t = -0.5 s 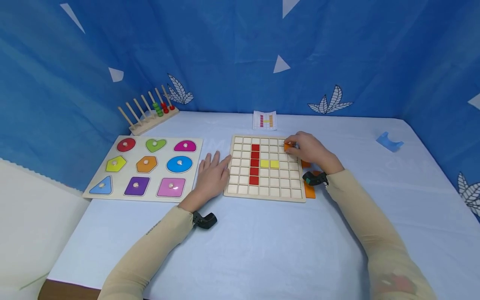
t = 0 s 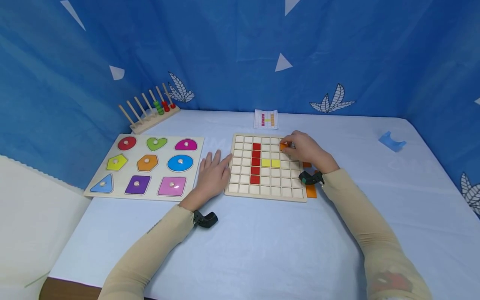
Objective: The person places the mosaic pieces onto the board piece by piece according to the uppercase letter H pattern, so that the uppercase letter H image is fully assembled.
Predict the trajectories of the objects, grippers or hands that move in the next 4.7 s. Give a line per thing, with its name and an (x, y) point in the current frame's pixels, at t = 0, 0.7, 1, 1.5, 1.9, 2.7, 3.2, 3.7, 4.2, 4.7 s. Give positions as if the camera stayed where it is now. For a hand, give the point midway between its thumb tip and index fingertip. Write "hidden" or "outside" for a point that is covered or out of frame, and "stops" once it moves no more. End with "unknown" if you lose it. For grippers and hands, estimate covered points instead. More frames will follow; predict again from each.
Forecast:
right hand: (283, 147) (282, 149) (282, 148) (282, 148) (293, 149) (307, 161) stops

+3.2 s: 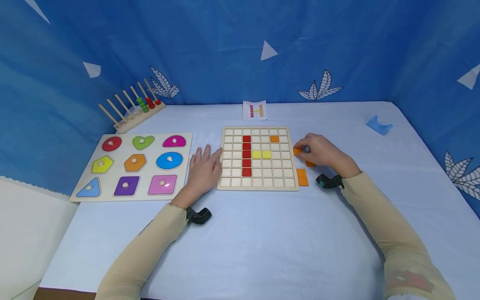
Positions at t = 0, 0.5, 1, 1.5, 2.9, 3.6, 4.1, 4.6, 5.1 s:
orange square mosaic tile: (298, 151) (297, 151) (297, 151) (297, 148) (275, 146) stops
right hand: (297, 153) (297, 152) (297, 153) (297, 149) (274, 146) stops

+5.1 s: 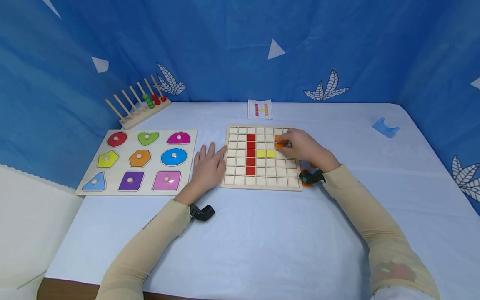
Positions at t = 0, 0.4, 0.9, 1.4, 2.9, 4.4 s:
right hand: (279, 147) (279, 146) (279, 146) (280, 146) (314, 165) (315, 165)

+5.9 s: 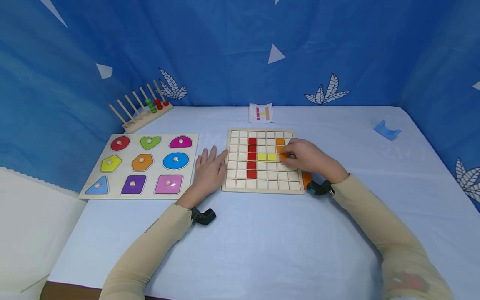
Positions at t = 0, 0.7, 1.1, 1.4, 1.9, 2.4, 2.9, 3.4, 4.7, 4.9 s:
right hand: (282, 159) (280, 158) (280, 159) (281, 159) (281, 159) (282, 159) (295, 161) (307, 170) (307, 175) (306, 175)

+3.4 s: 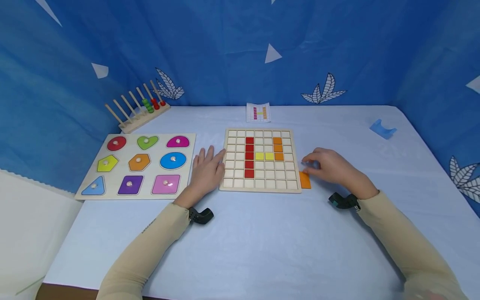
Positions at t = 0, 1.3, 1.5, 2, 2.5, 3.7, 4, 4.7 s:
orange square mosaic tile: (305, 176) (304, 174) (304, 173) (303, 173) (303, 174) (303, 169) (295, 166) (284, 165)
right hand: (304, 169) (304, 174) (303, 174) (302, 175) (302, 175) (301, 171) (293, 168) (282, 168)

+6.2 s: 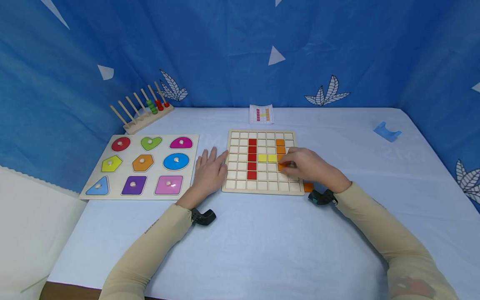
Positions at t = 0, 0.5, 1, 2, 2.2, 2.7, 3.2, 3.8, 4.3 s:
right hand: (281, 169) (282, 169) (283, 169) (300, 174) (303, 179) (306, 187) stops

